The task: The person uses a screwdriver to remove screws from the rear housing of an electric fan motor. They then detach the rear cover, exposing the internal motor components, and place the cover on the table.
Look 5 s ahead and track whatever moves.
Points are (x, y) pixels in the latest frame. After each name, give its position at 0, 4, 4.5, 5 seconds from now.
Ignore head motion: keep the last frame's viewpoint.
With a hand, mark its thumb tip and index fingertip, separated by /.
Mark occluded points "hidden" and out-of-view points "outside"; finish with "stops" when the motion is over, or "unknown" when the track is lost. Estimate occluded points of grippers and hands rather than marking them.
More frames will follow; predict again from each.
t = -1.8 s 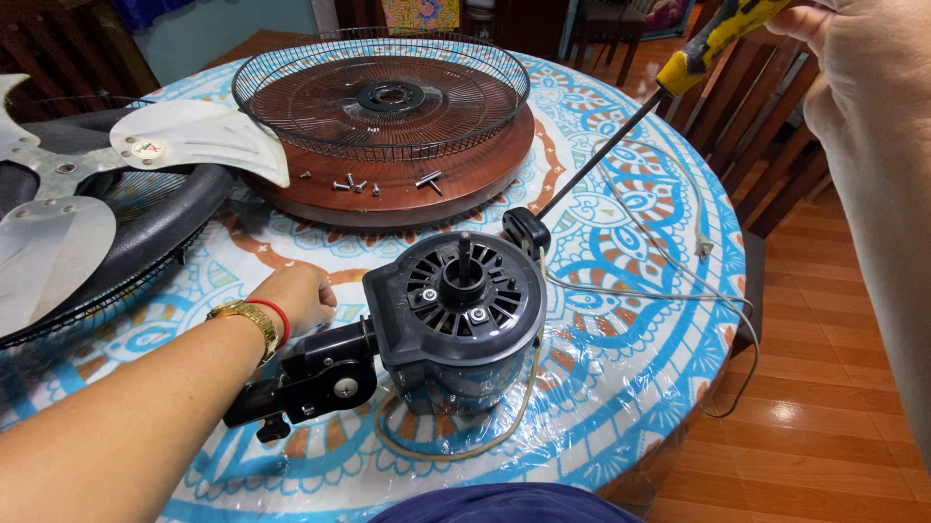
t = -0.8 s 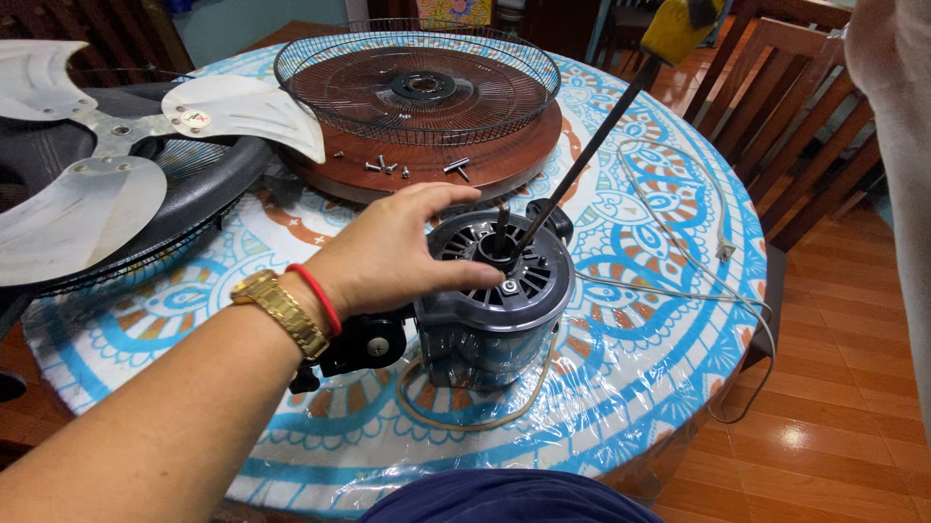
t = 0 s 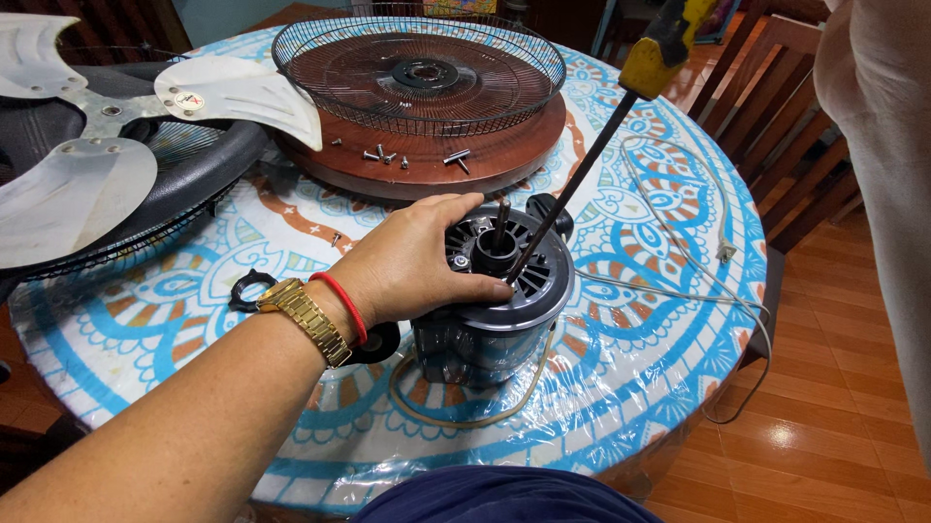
yellow and black screwdriver: (628, 102) (562, 101) (561, 99) (575, 93)
left hand: (504, 297)/(473, 199) (510, 305)/(495, 223) (511, 297)/(493, 233) (515, 297)/(508, 221)

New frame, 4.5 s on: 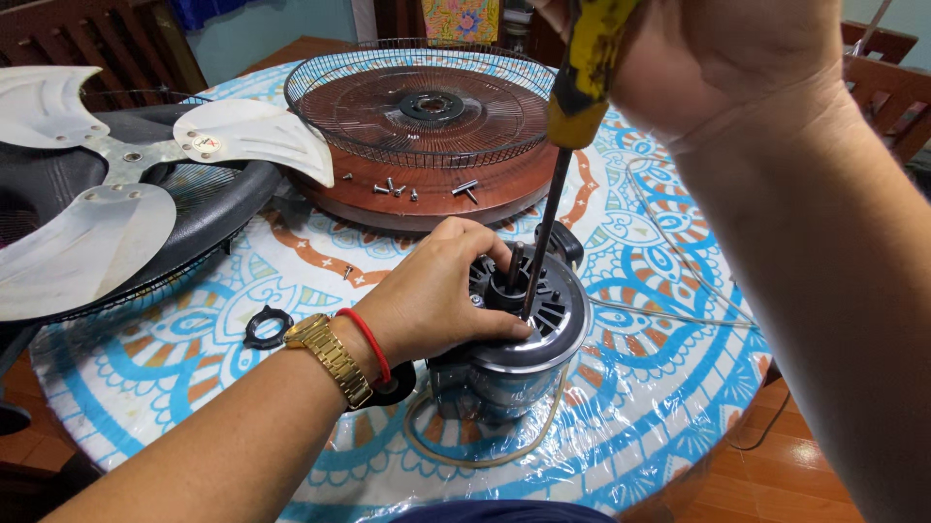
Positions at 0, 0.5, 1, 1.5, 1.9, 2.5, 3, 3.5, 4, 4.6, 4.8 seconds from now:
yellow and black screwdriver: (566, 148) (580, 141) (630, 144) (590, 159) (606, 108) (588, 119) (588, 118) (593, 119) (591, 137) (630, 125) (627, 129)
dark grey fan motor: (505, 331) (507, 334) (505, 336) (510, 339) (513, 325) (512, 342) (512, 349) (519, 348) (516, 358) stops
silver screw with washer: (525, 323) (529, 322) (525, 324) (530, 332) (531, 316) (531, 338) (531, 355) (533, 362) (546, 382) (544, 358) (548, 367)
left hand: (522, 338)/(502, 272) (527, 338)/(517, 259) (524, 340)/(481, 303) (524, 335)/(508, 325) (530, 325)/(518, 312) (526, 342)/(519, 324) (519, 348)/(516, 323) (531, 345)/(520, 323) stops

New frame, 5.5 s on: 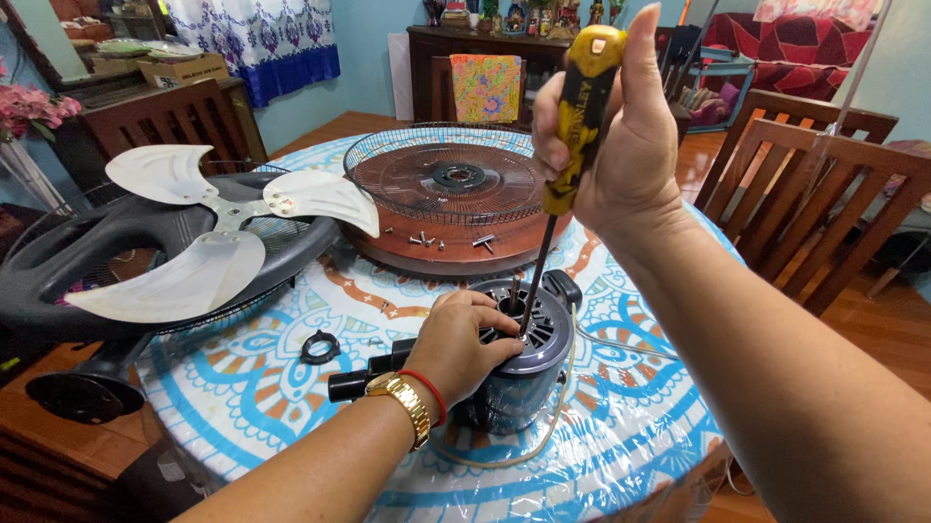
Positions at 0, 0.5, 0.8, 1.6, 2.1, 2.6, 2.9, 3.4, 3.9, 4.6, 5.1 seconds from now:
yellow and black screwdriver: (560, 195) (545, 192) (546, 187) (559, 185) (552, 179) (553, 184) (555, 184) (549, 184) (544, 184) (552, 181) (557, 180)
right hand: (651, 30)/(565, 95) (632, 18)/(539, 88) (625, 14)/(544, 50) (631, 19)/(568, 54) (607, 11)/(570, 32) (635, 24)/(575, 48) (631, 6)/(561, 37) (627, 17)/(546, 51) (613, 16)/(552, 53) (624, 14)/(555, 59) (598, 34)/(563, 49)

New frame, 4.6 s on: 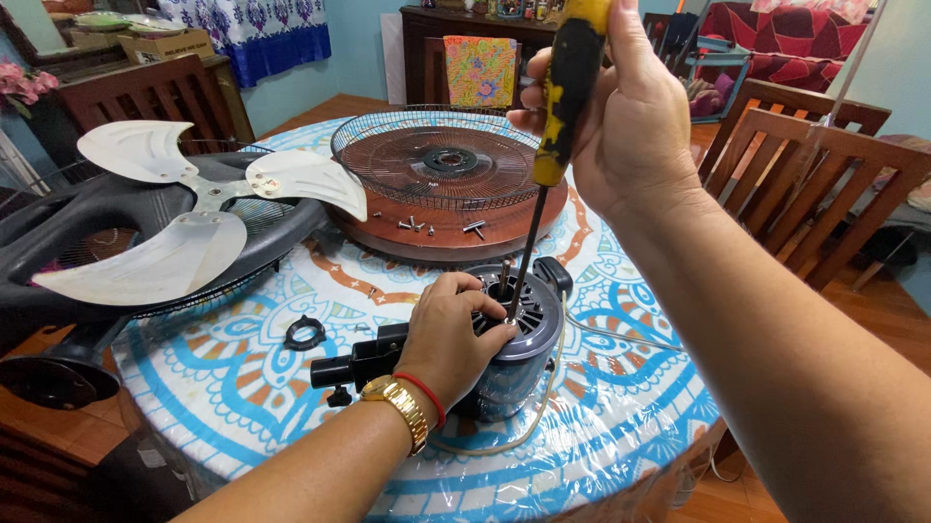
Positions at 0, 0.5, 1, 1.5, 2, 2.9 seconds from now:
right hand: outside/(556, 36) (603, 7)/(565, 25) (631, 3)/(572, 24) outside/(563, 46) (625, 4)/(565, 40) (575, 28)/outside

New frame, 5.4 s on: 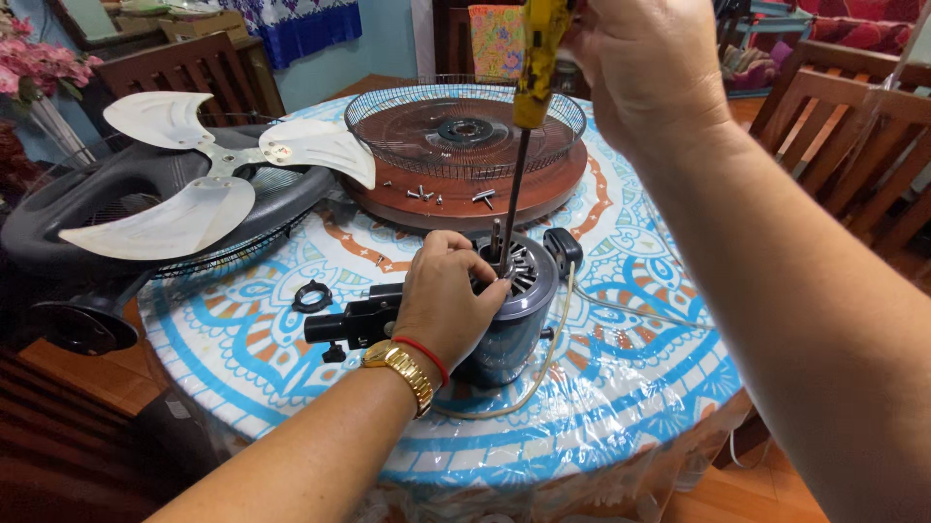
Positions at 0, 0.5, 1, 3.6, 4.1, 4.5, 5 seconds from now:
yellow and black screwdriver: hidden (513, 106) (510, 106) hidden hidden hidden (474, 112)
left hand: (503, 285)/(487, 285) (507, 283)/(488, 287) (510, 278)/(489, 279) (460, 313)/(461, 258) stops

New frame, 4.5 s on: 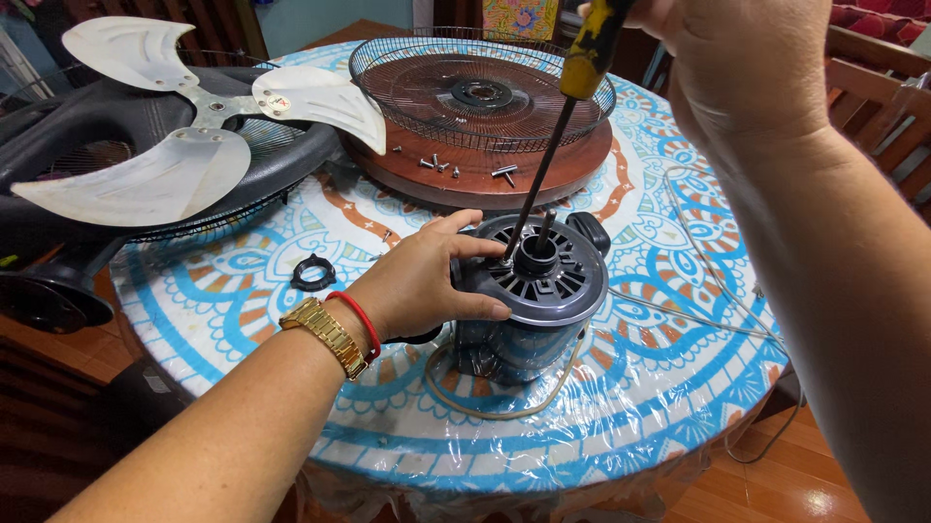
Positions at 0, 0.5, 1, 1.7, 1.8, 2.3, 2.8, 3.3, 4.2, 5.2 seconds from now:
yellow and black screwdriver: hidden (558, 82) (560, 87) (561, 84) (564, 85) (591, 90) (568, 84) (542, 85) (542, 79) (534, 76)
silver screw with washer: hidden (500, 262) (503, 261) (506, 261) (508, 263) (521, 265) (517, 263) (513, 268) stops

